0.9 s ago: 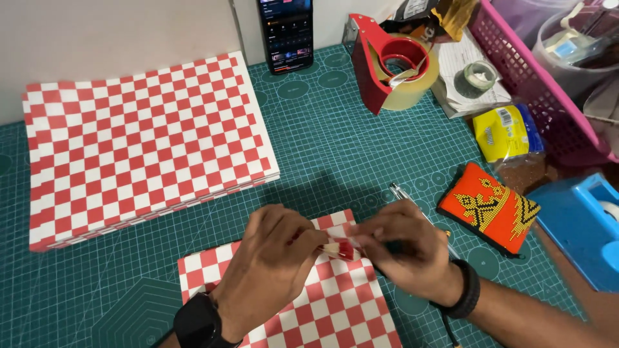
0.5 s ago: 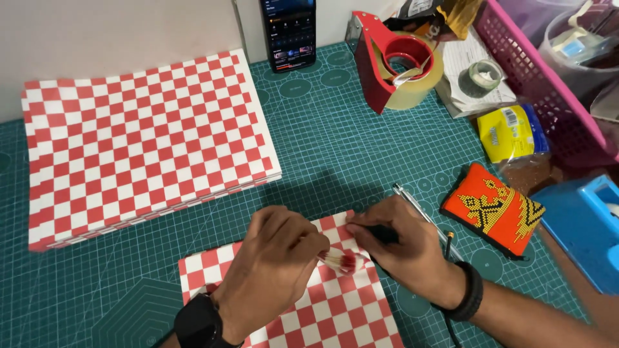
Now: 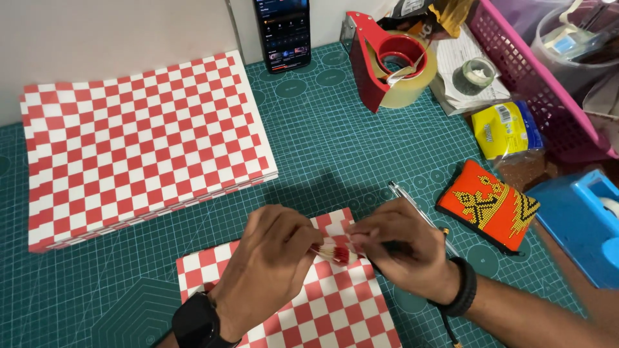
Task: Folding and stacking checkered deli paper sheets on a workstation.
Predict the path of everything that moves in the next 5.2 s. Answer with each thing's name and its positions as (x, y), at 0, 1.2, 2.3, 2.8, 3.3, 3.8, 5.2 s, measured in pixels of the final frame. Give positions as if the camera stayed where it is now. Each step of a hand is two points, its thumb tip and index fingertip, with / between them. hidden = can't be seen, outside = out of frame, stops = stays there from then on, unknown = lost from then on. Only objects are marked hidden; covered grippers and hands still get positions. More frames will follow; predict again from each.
right hand: (357, 239)/(371, 236) (346, 234)/(360, 222) (346, 229)/(358, 222) (347, 228)/(359, 219) (349, 228)/(359, 219) (352, 235)/(364, 217) (375, 260)/(374, 233)

